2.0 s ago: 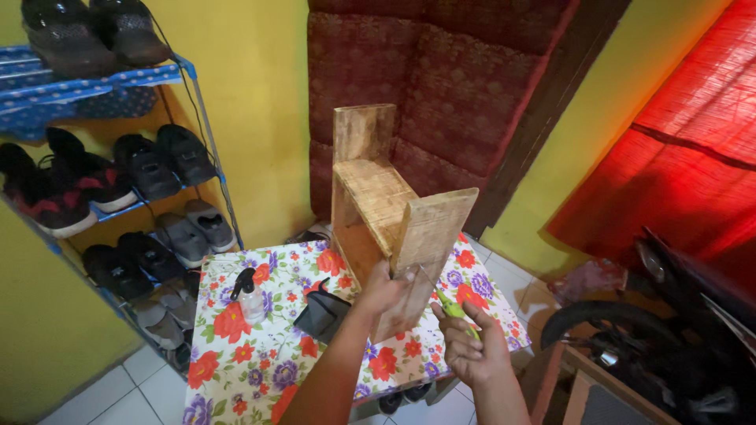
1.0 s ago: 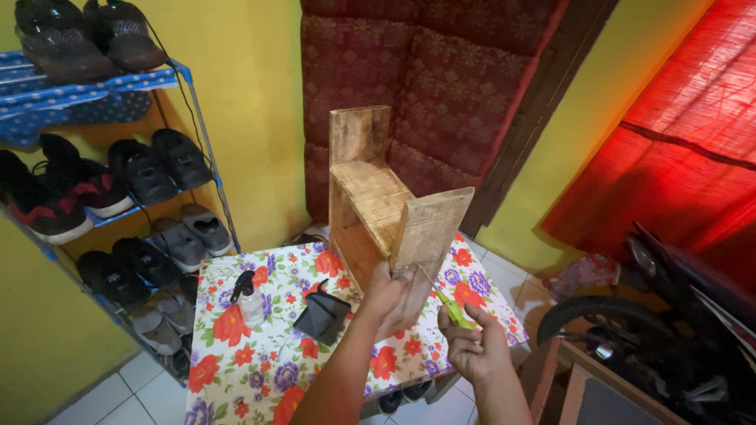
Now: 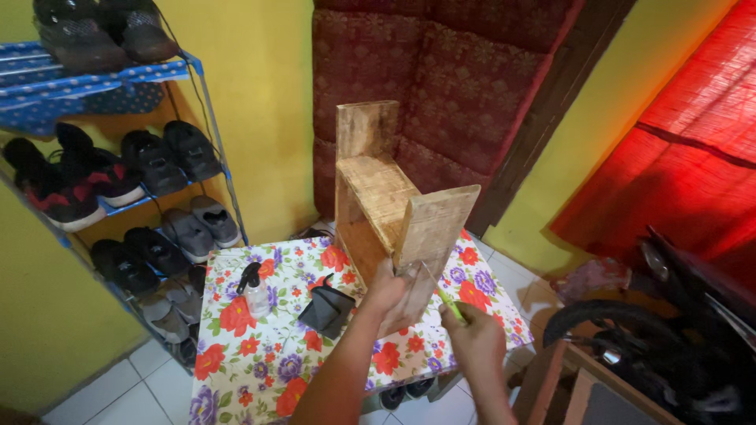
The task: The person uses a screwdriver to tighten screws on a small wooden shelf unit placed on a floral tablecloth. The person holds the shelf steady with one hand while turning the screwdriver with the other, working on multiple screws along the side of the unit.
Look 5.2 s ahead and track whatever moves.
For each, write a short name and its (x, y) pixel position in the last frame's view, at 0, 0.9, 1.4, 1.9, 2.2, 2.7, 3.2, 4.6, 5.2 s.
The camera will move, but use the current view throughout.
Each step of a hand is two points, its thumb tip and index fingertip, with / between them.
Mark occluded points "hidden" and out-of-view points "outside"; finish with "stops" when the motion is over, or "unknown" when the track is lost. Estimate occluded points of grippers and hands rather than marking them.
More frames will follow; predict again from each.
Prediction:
right hand: (452, 305)/(450, 321) (443, 310)/(459, 310) (457, 299)/(439, 311) (446, 307)/(459, 301) (445, 307)/(457, 302) (450, 308)/(456, 307) (462, 302)/(445, 307) (469, 298)/(444, 302) (461, 302)/(441, 311)

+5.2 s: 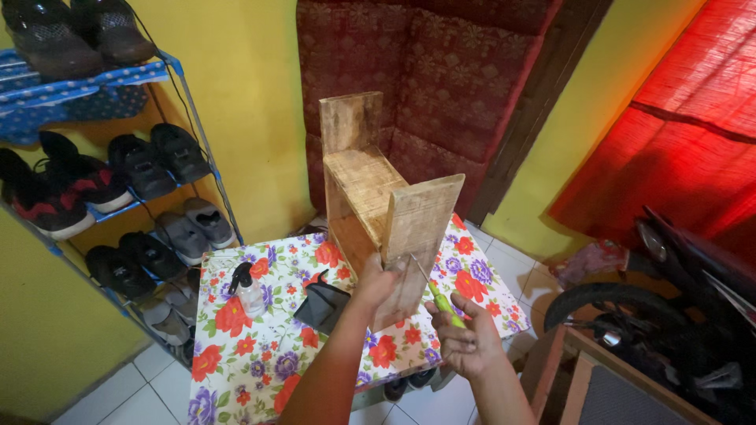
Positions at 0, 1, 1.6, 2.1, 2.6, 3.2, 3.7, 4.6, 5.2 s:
left hand: (405, 265)/(402, 260) (407, 265)/(403, 259) (406, 265)/(401, 258) (406, 265)/(406, 260) (405, 265)/(402, 257) (405, 264)/(400, 256) (404, 266)/(402, 258) (407, 266)/(402, 260) (387, 278)/(372, 273)
right hand: (453, 294)/(433, 305) (447, 297)/(429, 311) (450, 297)/(432, 310) (451, 297)/(436, 306) (438, 303)/(447, 293) (443, 302)/(443, 301) (448, 303)/(451, 300) (455, 297)/(438, 307) (439, 306)/(456, 304)

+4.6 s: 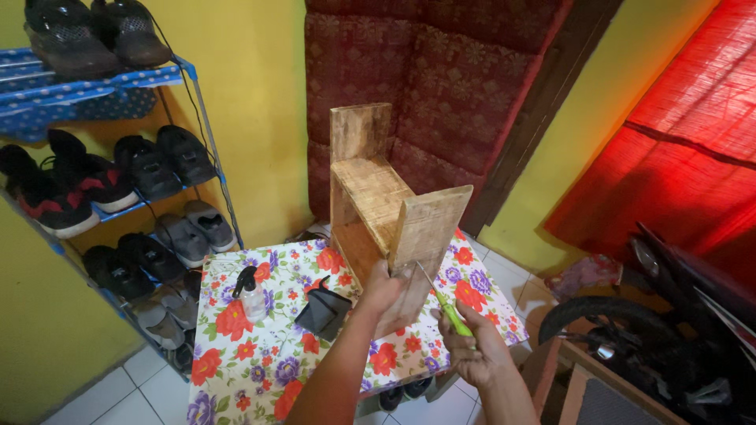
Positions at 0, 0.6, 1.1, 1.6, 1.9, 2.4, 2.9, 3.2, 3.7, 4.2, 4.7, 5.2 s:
left hand: (411, 272)/(406, 266) (391, 284)/(377, 278) (435, 277)/(436, 283) (426, 263)/(429, 267) (421, 264)/(424, 263) (421, 263)/(427, 266) (423, 263)/(433, 268) (422, 263)/(432, 267) (423, 263)/(432, 267) (426, 268)/(427, 266) (420, 263)/(427, 266) (421, 264)/(429, 267)
right hand: (459, 303)/(442, 313) (443, 312)/(460, 310) (470, 311)/(449, 324) (448, 318)/(457, 321) (463, 311)/(440, 322) (468, 308)/(451, 320) (458, 314)/(462, 308) (486, 315)/(453, 328) (480, 310)/(458, 330) (479, 315)/(468, 341) (477, 313)/(461, 332) (481, 310)/(468, 327)

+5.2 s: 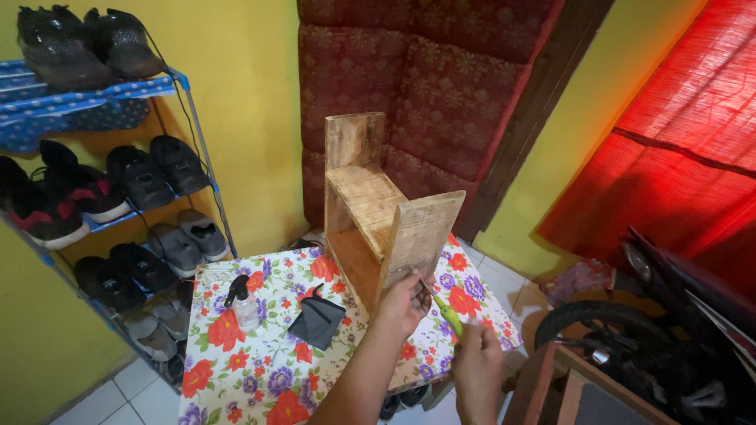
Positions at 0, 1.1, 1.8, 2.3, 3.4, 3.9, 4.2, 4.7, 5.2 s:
green-handled screwdriver: (445, 311) (449, 318) (455, 323) (466, 326) (465, 314) (470, 317) (413, 323) (333, 342) (316, 350)
small metal screw: hidden (419, 276) (419, 284) (430, 283) (428, 277) (425, 281) (402, 295) (297, 314) hidden
left hand: (415, 271)/(423, 274) (415, 275)/(424, 276) (421, 275)/(424, 278) (415, 273)/(422, 281) (420, 274)/(423, 274) (426, 285)/(430, 288) (405, 303)/(410, 310) (298, 322)/(300, 322) (265, 363)/(265, 367)
right hand: (474, 316)/(462, 334) (455, 328)/(477, 326) (462, 337)/(476, 334) (475, 341)/(482, 340) (477, 329)/(473, 334) (478, 332)/(469, 333) (404, 340)/(401, 334) (326, 359)/(332, 360) (312, 366)/(314, 370)

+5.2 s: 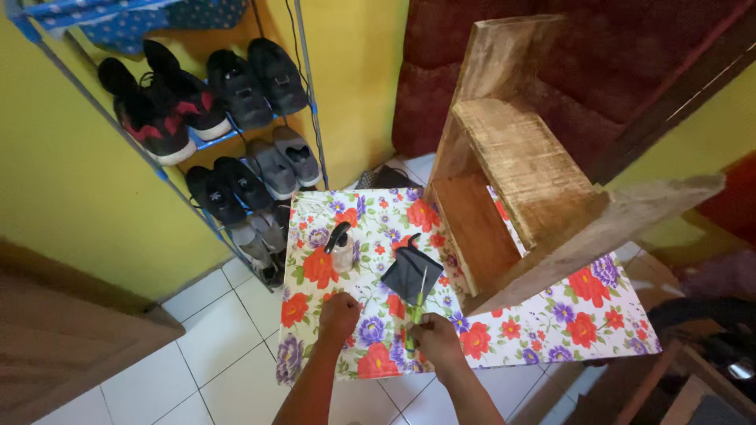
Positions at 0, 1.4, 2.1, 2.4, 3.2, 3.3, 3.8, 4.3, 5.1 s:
green-handled screwdriver: (416, 311) (472, 323) (529, 351) (521, 348) (516, 344) stops
small wooden shelf unit: (526, 195) (526, 195) (525, 181) (514, 180) (516, 179) (517, 179) (518, 180) (518, 180) (512, 177)
left hand: (356, 305)/(355, 307) (449, 290)/(437, 267) (503, 305)/(496, 279) (487, 303)/(484, 285) (490, 303)/(486, 287) (490, 302)/(486, 286) (493, 304)/(487, 288) (496, 303)/(490, 288) (491, 300)/(481, 288)
right hand: (411, 327)/(412, 331) (468, 341)/(462, 345) (523, 362)/(531, 362) (519, 356)/(521, 352) (516, 354)/(515, 350) (517, 355)/(515, 350) (513, 355)/(507, 350) (512, 353)/(503, 352) (527, 339)/(510, 347)

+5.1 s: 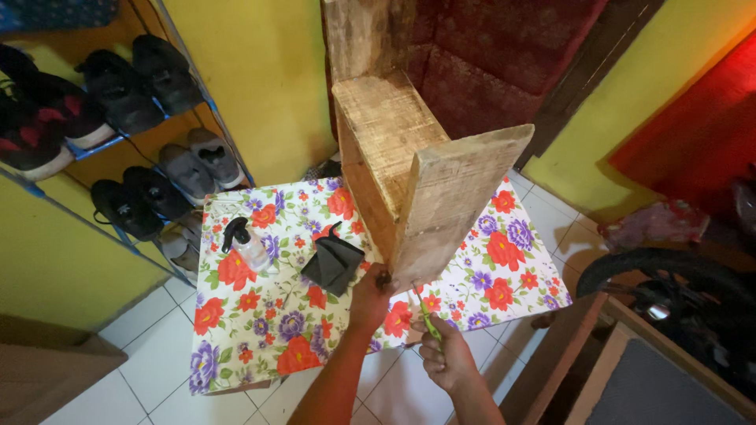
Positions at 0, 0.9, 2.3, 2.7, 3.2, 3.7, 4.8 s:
left hand: (396, 284)/(386, 274) (399, 284)/(387, 277) (399, 286)/(391, 280) (439, 316)/(437, 329) (433, 317)/(432, 331) (431, 316)/(432, 327) (390, 298)/(388, 284)
right hand: (435, 318)/(419, 328) (450, 317)/(438, 327) (440, 322)/(441, 333) (447, 322)/(443, 325) (434, 329)/(433, 342) (448, 324)/(435, 335) (443, 323)/(436, 334)

